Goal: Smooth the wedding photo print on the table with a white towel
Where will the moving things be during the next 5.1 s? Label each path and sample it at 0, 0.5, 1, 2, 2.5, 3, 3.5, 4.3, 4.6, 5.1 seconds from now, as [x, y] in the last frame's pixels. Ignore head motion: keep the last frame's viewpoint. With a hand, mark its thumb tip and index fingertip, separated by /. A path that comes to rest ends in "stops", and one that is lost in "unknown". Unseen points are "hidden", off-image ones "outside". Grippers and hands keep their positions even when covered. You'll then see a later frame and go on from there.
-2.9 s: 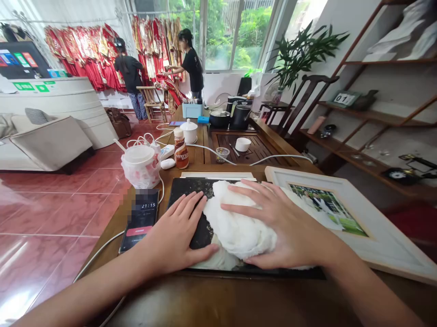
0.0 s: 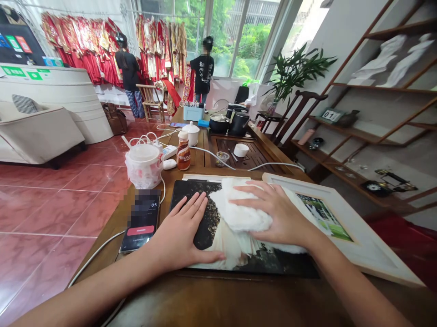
white towel: [254, 211] [255, 227] [255, 209] [249, 197] [259, 229] [256, 215] [247, 196] [272, 245] [261, 229] [250, 197]
right hand: [248, 230]/[231, 205] [252, 248]/[229, 218] [247, 229]/[229, 202] [238, 213]/[223, 186] [255, 259]/[230, 220] [246, 237]/[225, 202] [234, 218]/[222, 188] [264, 280]/[237, 232] [252, 255]/[229, 215] [237, 216]/[225, 187]

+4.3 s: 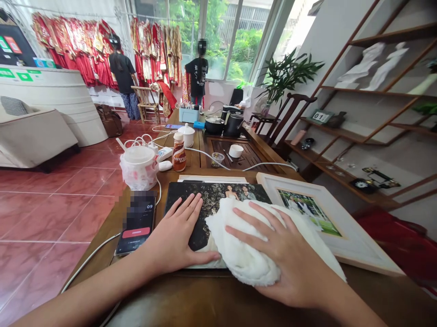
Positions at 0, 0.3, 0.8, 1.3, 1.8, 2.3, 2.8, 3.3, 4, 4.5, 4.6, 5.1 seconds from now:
white towel: [263, 242] [253, 226] [242, 196] [259, 236] [253, 222] [240, 196] [255, 227] [254, 230] [240, 197] [258, 236] [261, 239] [243, 205]
right hand: [257, 275]/[230, 230] [245, 252]/[222, 213] [231, 215]/[218, 187] [256, 268]/[228, 226] [245, 248]/[222, 211] [230, 214]/[217, 187] [248, 257]/[222, 219] [248, 260]/[223, 220] [226, 218]/[213, 188] [247, 273]/[225, 228] [250, 277]/[226, 231] [230, 228]/[215, 198]

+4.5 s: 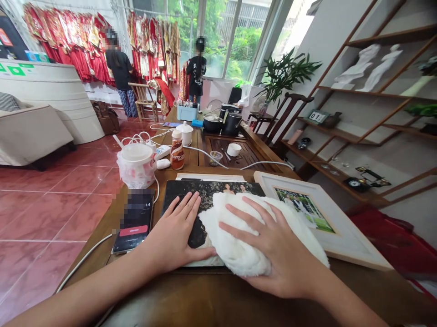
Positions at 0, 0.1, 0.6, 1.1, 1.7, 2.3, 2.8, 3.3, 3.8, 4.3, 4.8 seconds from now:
white towel: [256, 233] [259, 236] [241, 202] [243, 204] [248, 216] [246, 209] [259, 236] [242, 193] [261, 231] [257, 206] [253, 192]
right hand: [245, 270]/[223, 225] [247, 273]/[224, 228] [228, 225]/[213, 196] [231, 229]/[216, 198] [237, 241]/[218, 206] [234, 233]/[217, 202] [249, 267]/[225, 227] [228, 210]/[217, 185] [251, 261]/[228, 222] [244, 226]/[232, 196] [240, 208]/[233, 183]

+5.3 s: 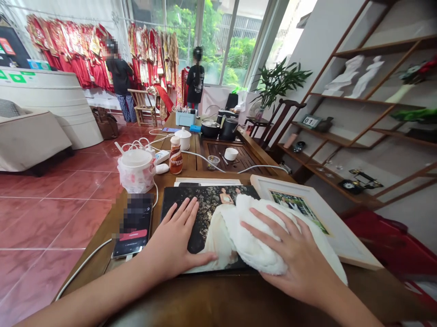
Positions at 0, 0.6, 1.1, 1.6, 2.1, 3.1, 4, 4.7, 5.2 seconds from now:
white towel: [277, 236] [256, 203] [248, 192] [241, 197] [246, 243] [244, 239] [239, 234] [236, 236] [240, 218]
dark wedding photo print: [225, 228] [210, 231] [216, 232] [220, 230] [223, 227] [221, 226] [221, 223] stops
left hand: [218, 259]/[200, 204] [210, 241]/[199, 210] [204, 273]/[216, 223] [219, 277]/[220, 221] [216, 275]/[205, 211] [219, 271]/[203, 210] [217, 271]/[206, 214] [216, 270]/[207, 214] [221, 267]/[199, 207]
right hand: [262, 261]/[245, 226] [250, 221]/[237, 198] [240, 207]/[230, 186] [232, 216]/[218, 193] [236, 279]/[211, 237] [238, 270]/[213, 236] [237, 266]/[209, 236] [234, 267]/[206, 240] [235, 245]/[215, 219]

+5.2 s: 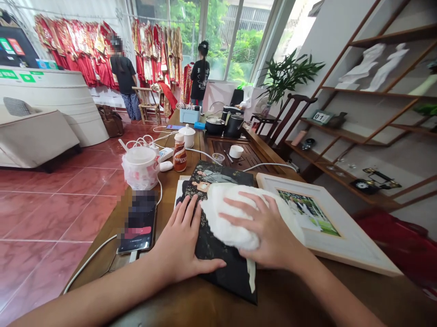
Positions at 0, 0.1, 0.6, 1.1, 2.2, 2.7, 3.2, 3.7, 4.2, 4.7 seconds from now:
white towel: [246, 218] [249, 236] [251, 209] [245, 206] [250, 228] [256, 222] [248, 247] [251, 236] [253, 234] [250, 248]
dark wedding photo print: [223, 222] [222, 221] [224, 220] [222, 215] [215, 217] stops
left hand: [226, 268]/[203, 206] [222, 267]/[204, 207] [218, 247]/[206, 203] [224, 259]/[229, 225] [197, 221]/[208, 200] [204, 263]/[210, 202] [208, 272]/[211, 204] [207, 266]/[210, 202] [209, 263]/[211, 203] [204, 249]/[211, 204]
right hand: [241, 246]/[220, 218] [243, 266]/[218, 234] [246, 228]/[228, 205] [246, 226]/[225, 202] [247, 256]/[222, 227] [251, 243]/[228, 215] [244, 286]/[212, 248] [244, 268]/[216, 238] [246, 261]/[220, 234] [250, 286]/[218, 255]

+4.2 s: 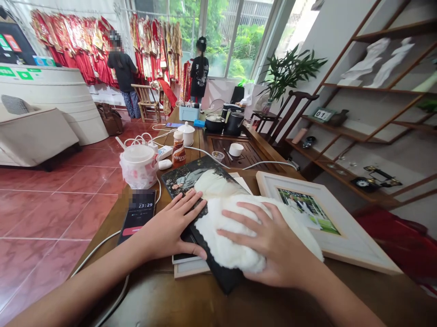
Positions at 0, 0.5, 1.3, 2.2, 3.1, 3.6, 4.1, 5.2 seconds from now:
white towel: [251, 233] [248, 248] [252, 219] [258, 206] [263, 228] [243, 203] [254, 235] [310, 216]
dark wedding photo print: [214, 213] [213, 213] [214, 214] [213, 216] [214, 217] [219, 220] [213, 218] [223, 214]
left hand: [207, 263]/[209, 202] [202, 249]/[209, 203] [209, 264]/[209, 204] [206, 260]/[207, 202] [195, 228]/[209, 204] [196, 230]/[212, 207] [195, 227]/[210, 209] [237, 309]/[247, 257]
right hand: [245, 260]/[218, 233] [248, 286]/[216, 254] [237, 237]/[219, 213] [240, 213]/[228, 196] [256, 245]/[232, 217] [236, 218]/[222, 195] [255, 267]/[224, 235] [284, 213]/[280, 189]

